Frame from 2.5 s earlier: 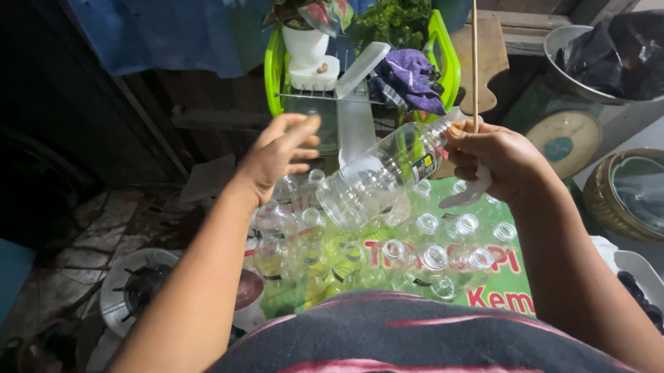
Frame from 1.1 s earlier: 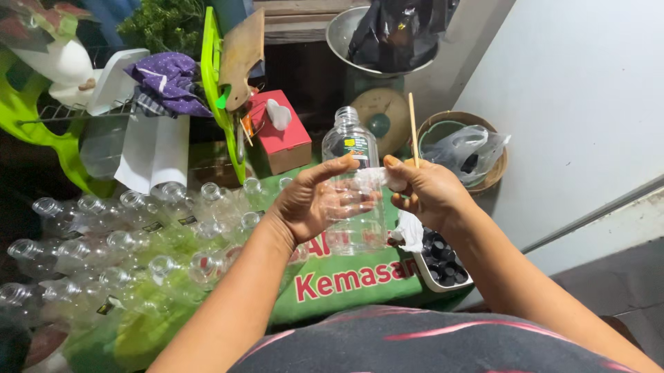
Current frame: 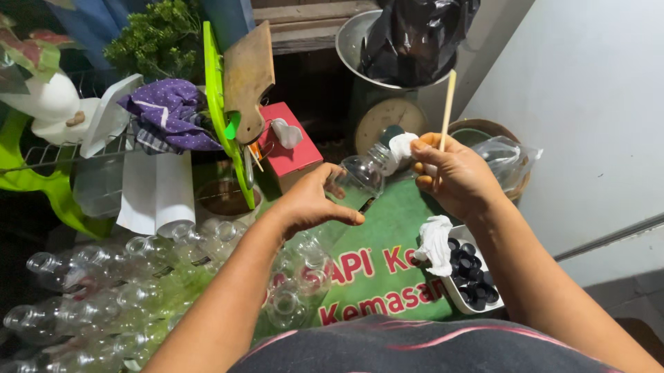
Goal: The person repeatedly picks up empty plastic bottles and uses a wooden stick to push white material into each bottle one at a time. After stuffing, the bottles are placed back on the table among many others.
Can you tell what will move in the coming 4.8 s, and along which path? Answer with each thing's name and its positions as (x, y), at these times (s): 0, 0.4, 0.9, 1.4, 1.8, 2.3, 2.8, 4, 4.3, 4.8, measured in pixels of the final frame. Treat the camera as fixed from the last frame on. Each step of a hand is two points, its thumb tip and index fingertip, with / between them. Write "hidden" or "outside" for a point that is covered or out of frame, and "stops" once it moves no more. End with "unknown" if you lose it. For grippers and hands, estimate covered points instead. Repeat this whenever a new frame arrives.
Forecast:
clear plastic bottle with small label: (355, 184) (357, 180) (386, 168) (347, 156) (352, 152) (348, 153) (353, 155) (351, 153) (343, 152) (336, 153)
crumpled white tissue: (404, 147) (403, 127) (419, 137) (415, 143) (456, 160) (436, 152) (442, 153) (418, 152) (392, 161) (393, 152)
thin wooden stick: (446, 124) (457, 85) (437, 108) (446, 119) (482, 121) (463, 120) (468, 125) (457, 119) (442, 126) (454, 155)
left hand: (359, 223)/(343, 176) (363, 216)/(346, 169) (393, 200)/(376, 151) (335, 137)/(343, 147) (335, 134)/(347, 148) (331, 133)/(345, 149) (338, 133)/(342, 147) (339, 132)/(350, 146) (329, 132)/(338, 144) (321, 134)/(325, 142)
right hand: (416, 143)/(416, 142) (426, 126)/(417, 113) (424, 145)/(424, 146) (421, 155)/(420, 161) (449, 162)/(453, 151) (442, 162)/(431, 146) (438, 152)/(434, 150) (424, 154)/(432, 152) (441, 166)/(436, 148) (496, 158)/(484, 157)

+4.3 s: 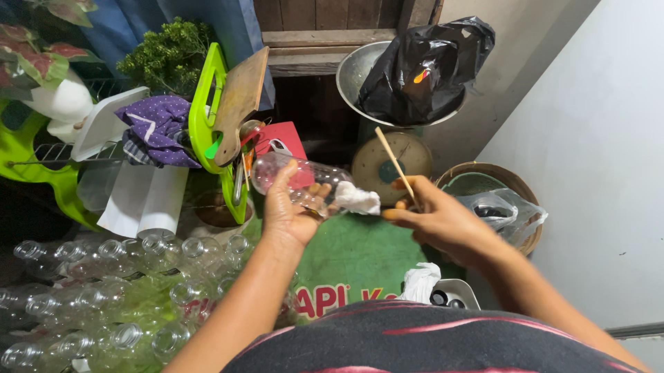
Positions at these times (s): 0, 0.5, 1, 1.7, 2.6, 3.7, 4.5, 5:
clear plastic bottle with small label: (306, 183) (300, 184) (303, 176) (311, 172) (307, 165) (326, 186) stops
crumpled white tissue: (357, 199) (347, 193) (315, 193) (322, 198) (324, 185) (338, 192) stops
thin wooden stick: (400, 174) (404, 209) (380, 209) (371, 214) (380, 208) (366, 228) (370, 227) (374, 231)
left hand: (290, 162)/(306, 173) (281, 163)/(293, 170) (290, 154)/(304, 163) (307, 156)/(303, 157) (296, 148)/(304, 149) (314, 171)/(328, 169) (310, 170)/(333, 166) (309, 170)/(337, 169)
right hand: (392, 217)/(393, 195) (445, 221)/(438, 215) (433, 224)/(412, 213) (416, 230)/(399, 221) (420, 227)/(404, 228) (408, 256)/(394, 256) (410, 259)/(395, 256) (414, 264)/(398, 261)

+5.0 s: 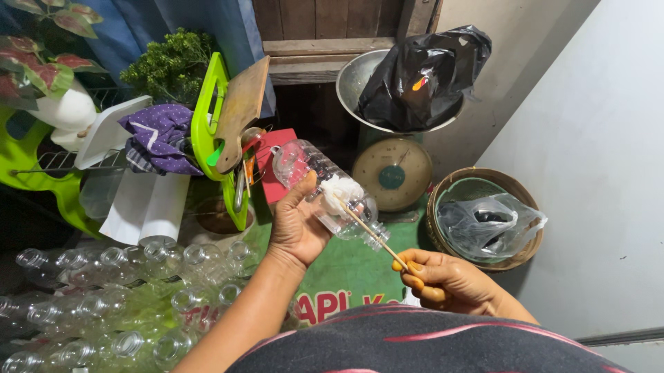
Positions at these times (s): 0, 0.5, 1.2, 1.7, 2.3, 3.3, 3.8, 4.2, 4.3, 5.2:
clear plastic bottle with small label: (327, 192) (324, 194) (318, 194) (316, 193) (313, 184) (312, 166) (310, 166) (320, 172) (320, 171) (344, 146)
crumpled white tissue: (340, 194) (343, 202) (346, 209) (343, 211) (343, 197) (335, 188) (324, 197) (332, 203) (334, 201) (353, 181)
thin wooden stick: (375, 236) (381, 246) (386, 252) (383, 248) (381, 238) (375, 224) (373, 228) (383, 239) (382, 241) (378, 231)
left hand: (309, 176)/(337, 175) (305, 177)/(322, 175) (295, 179)/(316, 177) (295, 176)/(310, 175) (291, 172)/(312, 167) (290, 150)/(322, 154) (322, 165)/(307, 153) (321, 164)/(321, 162) (322, 160)/(322, 157) (311, 165)/(324, 162)
right hand: (415, 269)/(399, 266) (417, 273)/(401, 271) (424, 279)/(408, 279) (425, 276)/(410, 276) (420, 274)/(406, 271) (410, 255)/(399, 258) (410, 259)/(393, 240) (416, 257)/(401, 251) (413, 260)/(400, 253) (397, 260)/(392, 258)

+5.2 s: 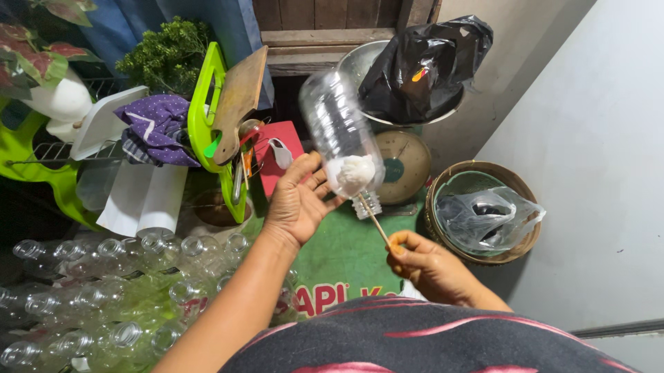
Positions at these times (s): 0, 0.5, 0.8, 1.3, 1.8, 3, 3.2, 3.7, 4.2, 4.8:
clear plastic bottle with small label: (341, 138) (319, 156) (315, 163) (297, 161) (309, 164) (316, 180) (319, 170) (320, 177) (319, 172) (310, 180)
crumpled white tissue: (351, 173) (329, 197) (329, 189) (321, 191) (326, 201) (331, 202) (334, 191) (333, 208) (341, 184) (333, 195)
left hand: (308, 157)/(321, 154) (327, 154)/(306, 153) (316, 155)/(313, 151) (304, 149)/(293, 146) (322, 158)/(299, 148) (325, 163)/(317, 166) (320, 153)/(330, 158) (313, 153)/(322, 158) (319, 157)/(321, 160) (303, 159)/(308, 171)
right hand: (394, 251)/(390, 250) (395, 240)/(394, 241) (394, 248)/(391, 250) (398, 242)/(392, 233) (400, 241)/(389, 239) (411, 247)/(399, 247) (408, 250)/(398, 248) (409, 243)/(399, 243) (410, 246)/(392, 241) (404, 230)/(398, 223)

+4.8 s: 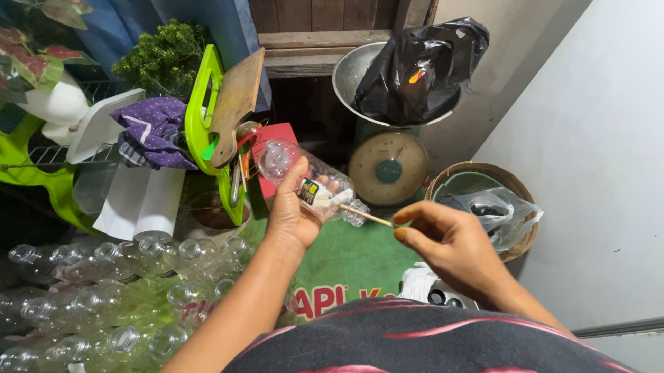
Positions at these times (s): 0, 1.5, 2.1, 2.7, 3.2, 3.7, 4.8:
clear plastic bottle with small label: (309, 181) (334, 174) (336, 175) (333, 170) (334, 168) (327, 170) (327, 167)
crumpled white tissue: (332, 197) (311, 168) (316, 165) (312, 164) (327, 158) (324, 161) (323, 173)
thin wooden stick: (368, 217) (356, 216) (363, 210) (360, 210) (359, 205) (370, 199) (354, 193)
left hand: (302, 161)/(307, 172) (345, 165)/(321, 157) (343, 164)/(337, 163) (342, 161)/(326, 155) (328, 161)/(336, 157) (336, 162)/(308, 154) (330, 162)/(322, 150)
right hand: (403, 232)/(397, 225) (396, 243)/(386, 244) (402, 240)/(391, 240) (406, 241)/(390, 243) (401, 247)/(387, 248) (399, 227)/(391, 221) (400, 240)/(388, 240)

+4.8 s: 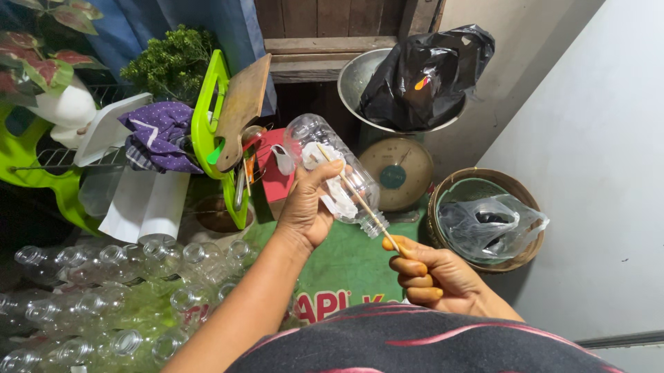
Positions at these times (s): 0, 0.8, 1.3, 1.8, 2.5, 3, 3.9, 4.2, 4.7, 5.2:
clear plastic bottle with small label: (333, 172) (326, 180) (330, 170) (335, 166) (331, 166) (328, 160) (303, 151) (304, 148) (301, 152) (304, 158)
crumpled white tissue: (329, 178) (317, 186) (318, 178) (326, 163) (324, 161) (315, 160) (309, 161) (311, 157) (306, 161) (309, 167)
thin wooden stick: (359, 199) (352, 209) (367, 219) (369, 207) (370, 207) (357, 198) (361, 212) (363, 206) (359, 207) (359, 202)
left hand: (336, 167)/(328, 155) (344, 173)/(313, 161) (341, 170)/(319, 156) (342, 163)/(335, 148) (333, 166)/(338, 157) (313, 142)/(329, 146) (276, 130)/(310, 139) (278, 128)/(308, 135) (275, 133)/(300, 137) (286, 137)/(309, 144)
right hand: (405, 246)/(393, 246) (394, 243)/(387, 240) (421, 247)/(403, 250) (415, 240)/(402, 243) (412, 242)/(398, 243) (407, 239)/(393, 242) (399, 259)/(389, 261) (400, 256)/(388, 257) (402, 251)/(391, 255) (396, 244)/(389, 249)

